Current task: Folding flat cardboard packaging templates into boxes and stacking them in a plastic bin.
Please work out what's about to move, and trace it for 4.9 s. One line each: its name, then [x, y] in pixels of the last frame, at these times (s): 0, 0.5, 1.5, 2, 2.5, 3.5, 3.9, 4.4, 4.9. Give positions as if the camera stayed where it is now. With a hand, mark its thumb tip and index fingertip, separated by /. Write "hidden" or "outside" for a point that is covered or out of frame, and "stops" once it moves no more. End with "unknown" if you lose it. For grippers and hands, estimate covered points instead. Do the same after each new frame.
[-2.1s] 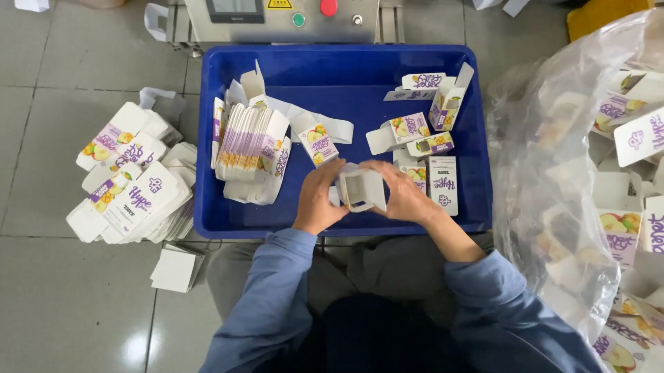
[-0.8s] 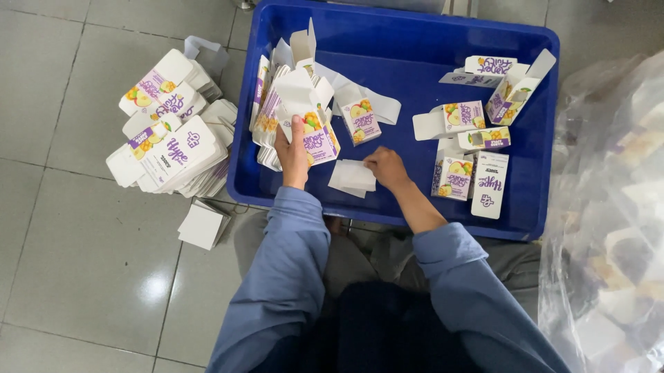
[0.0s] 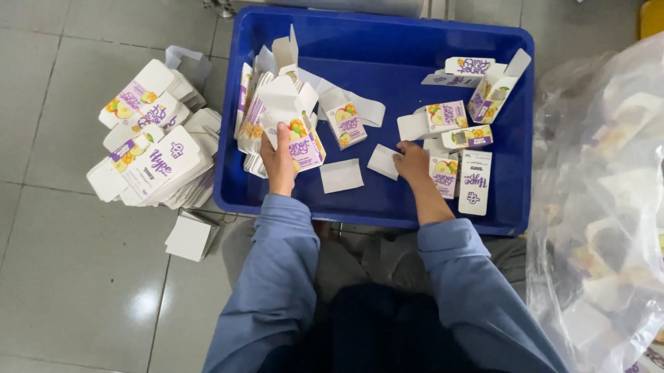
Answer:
fruit-print carton: [295, 130] [312, 135] [343, 140] [343, 145] [338, 140] [388, 143] stops
fruit-print carton: [443, 172] [443, 172] [443, 172] [443, 172] [443, 172] [443, 173] [390, 165] [259, 120] [279, 132]
white cardboard insert: [385, 161] [381, 155] [344, 148] hidden hidden hidden hidden hidden hidden
left hand: [286, 124]/[278, 119] [337, 155]/[310, 130] [352, 147]/[333, 137] [346, 142]/[331, 143] [351, 150]/[321, 131] [357, 152]/[350, 126] [398, 184]/[370, 137] [294, 129]/[258, 119] [303, 131]/[274, 120]
right hand: [395, 156]/[397, 148] [387, 163]/[390, 152] [353, 150]/[350, 147] [356, 154]/[357, 164] [329, 162]/[333, 146] [444, 168]/[441, 159] [399, 181]/[391, 185] [342, 170]/[338, 156] [347, 169]/[349, 167]

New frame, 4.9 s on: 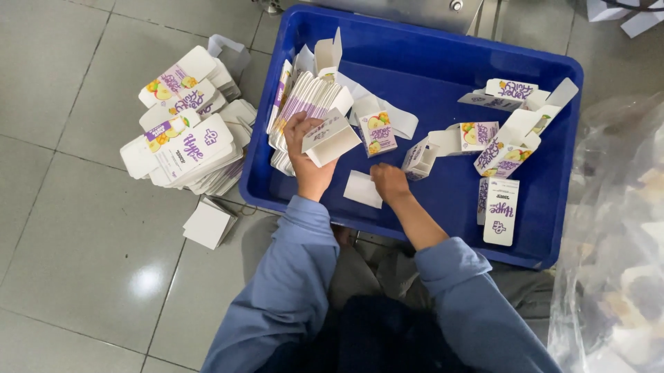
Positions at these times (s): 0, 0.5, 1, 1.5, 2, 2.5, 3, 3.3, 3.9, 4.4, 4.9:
fruit-print carton: [331, 140] [315, 138] [188, 178] [265, 216] [347, 231] [352, 238] [345, 230] [348, 230] [460, 195] [449, 171] [440, 174]
fruit-print carton: [499, 210] [499, 210] [499, 210] [499, 210] [499, 210] [499, 210] [499, 210] [499, 210] [499, 210] [499, 210] [505, 195]
white cardboard insert: [363, 189] [386, 207] [313, 243] [340, 226] [370, 246] hidden hidden hidden hidden hidden hidden
left hand: [346, 139]/[321, 125] [342, 138]/[309, 122] [233, 166]/[178, 160] [279, 202]/[252, 199] [347, 225]/[330, 220] [359, 233]/[337, 229] [370, 239]/[332, 219] [358, 227]/[334, 220] [391, 250]/[367, 206] [377, 230]/[367, 214] [378, 229]/[371, 216]
right hand: [375, 178]/[377, 176] [392, 207]/[384, 191] [323, 251]/[320, 234] [336, 246]/[351, 219] [365, 247]/[355, 249] [360, 256]/[359, 261] [351, 244]/[350, 251] [356, 246]/[362, 268] [450, 212]/[465, 190] [452, 188]/[455, 170] [488, 211]/[526, 192]

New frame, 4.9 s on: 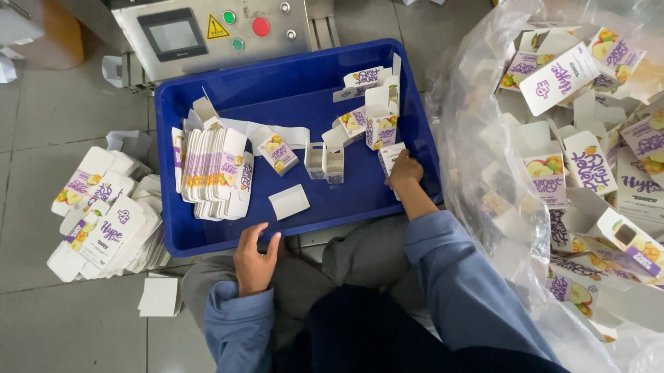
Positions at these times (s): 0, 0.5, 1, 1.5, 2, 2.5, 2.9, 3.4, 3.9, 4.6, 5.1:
fruit-print carton: [394, 165] [317, 206] [204, 195] [213, 194] [128, 224] [56, 303] [167, 232] [138, 238] [189, 228] [197, 228] [199, 228]
white cardboard insert: [288, 201] [288, 201] [288, 201] [278, 215] [238, 223] [229, 228] [268, 211] [194, 271] [227, 226] [187, 234] hidden
left hand: [278, 234]/[267, 225] [307, 203]/[305, 176] [235, 197]/[192, 192] [233, 190]/[192, 182] [165, 209]/[136, 217] [102, 279]/[66, 291] [204, 228]/[162, 232] [155, 230]/[142, 235] [205, 227]/[172, 222] [202, 228]/[184, 220] [195, 226]/[185, 222]
right hand: [390, 183]/[409, 156] [310, 207]/[323, 194] [288, 208]/[284, 196] [284, 201]/[285, 202] [252, 217]/[247, 216] [243, 216]/[243, 211] [272, 200]/[272, 197] [216, 260]/[198, 256] [246, 237]/[238, 213] [199, 228]/[200, 232] [208, 225]/[210, 228]

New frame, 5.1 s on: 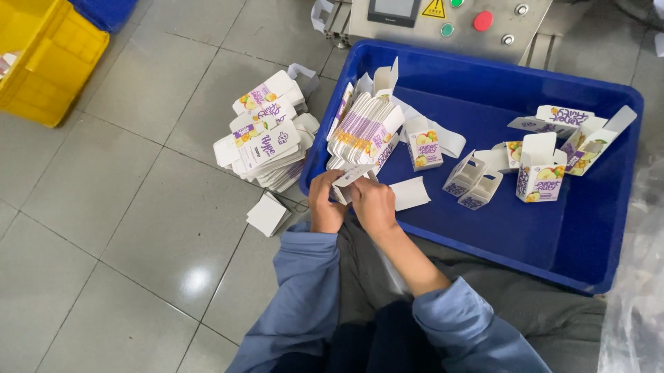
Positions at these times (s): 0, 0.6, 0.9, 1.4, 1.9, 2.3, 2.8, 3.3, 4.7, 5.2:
fruit-print carton: [464, 175] [464, 175] [464, 175] [464, 175] [464, 175] [480, 161] outside outside hidden hidden
fruit-print carton: [481, 190] [481, 190] [481, 190] [481, 190] [481, 190] [485, 196] outside hidden hidden hidden
fruit-print carton: [351, 184] [355, 186] [371, 185] [363, 182] [364, 181] [360, 181] [369, 177] [582, 371] hidden hidden
left hand: [348, 181]/[343, 174] [359, 194]/[346, 175] [380, 201]/[356, 180] [384, 203]/[355, 183] [384, 203]/[355, 184] [370, 201]/[349, 185] [379, 196]/[359, 177] outside/[530, 314] [155, 43]/[187, 28] [424, 134]/[411, 126]
right hand: [354, 185]/[354, 188] [340, 204]/[349, 185] [375, 214]/[374, 191] [532, 181]/[519, 159] [492, 176]/[486, 176] [518, 171]/[511, 170] outside outside/[623, 364] outside/[309, 354] [511, 183]/[528, 182]

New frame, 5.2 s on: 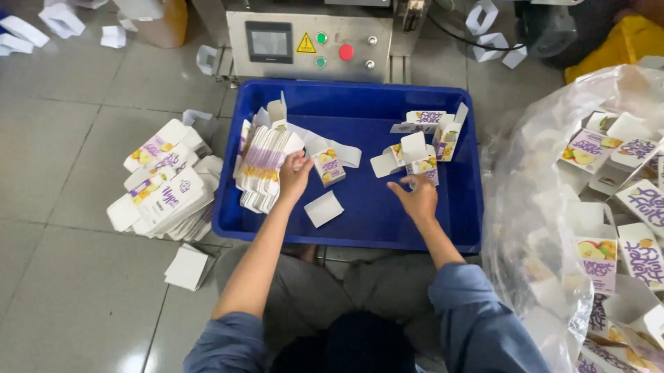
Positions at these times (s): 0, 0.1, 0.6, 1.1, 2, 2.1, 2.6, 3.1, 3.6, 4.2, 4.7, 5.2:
fruit-print carton: [421, 163] [422, 164] [420, 162] [437, 166] [367, 197] stops
fruit-print carton: [328, 165] [328, 165] [332, 164] [355, 167] [312, 164] [281, 166] [279, 166] [242, 171] [237, 168] [286, 188] [281, 183] [272, 185]
white cardboard insert: [324, 209] [324, 209] [324, 209] [324, 209] [324, 209] [324, 209] [324, 209] [298, 194] [292, 261] [292, 186] hidden hidden
left hand: [314, 158]/[303, 153] [324, 170]/[309, 163] [345, 171]/[319, 170] [361, 172]/[351, 158] [324, 181]/[308, 169] [294, 174]/[279, 168] [285, 182]/[265, 165] [223, 169]/[228, 163] [241, 173]/[224, 166] [294, 207]/[281, 182] [284, 187]/[267, 182] [286, 187]/[256, 190]
right hand: [391, 186]/[403, 183] [405, 180]/[432, 160] [410, 174]/[435, 155] [421, 175]/[449, 165] [312, 196]/[335, 160] [311, 191]/[327, 157] [325, 197]/[323, 195] [310, 186]/[309, 184] [300, 259]/[294, 247] [296, 197]/[288, 188] [288, 186]/[287, 190] [272, 185]/[273, 192]

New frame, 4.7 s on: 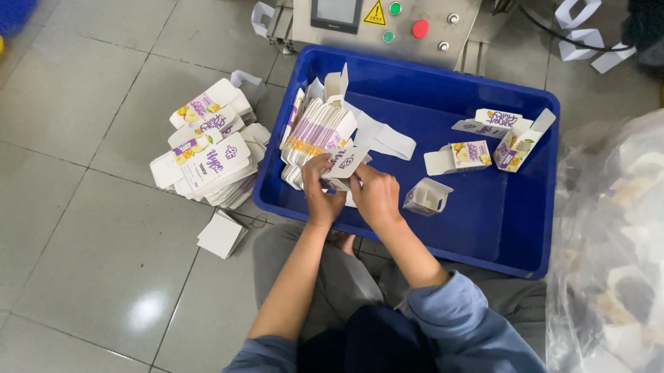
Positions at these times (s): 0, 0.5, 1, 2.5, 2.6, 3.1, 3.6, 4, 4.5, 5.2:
fruit-print carton: [343, 169] [333, 169] [332, 171] [504, 179] [480, 202] [449, 218] stops
fruit-print carton: [466, 155] [466, 155] [466, 155] [466, 155] [466, 155] [466, 155] [458, 152] [461, 185] stops
fruit-print carton: [519, 145] [519, 145] [519, 145] [519, 145] [519, 145] [519, 145] [519, 145] [519, 145] [503, 134] [304, 153]
left hand: [347, 175]/[333, 168] [349, 175]/[318, 174] [346, 172]/[326, 163] [372, 190]/[342, 155] [373, 187]/[353, 159] [368, 176]/[359, 164] [362, 169]/[354, 161] [358, 167]/[350, 159] [364, 171]/[351, 157] [343, 164]/[308, 148]
right hand: [354, 175]/[353, 179] [343, 174]/[343, 182] [344, 169]/[336, 176] [495, 200]/[506, 196] [477, 220]/[486, 214] [491, 178]/[483, 170] [474, 165]/[466, 133] [482, 206]/[472, 165] [512, 138]/[507, 139] [370, 194]/[370, 183]

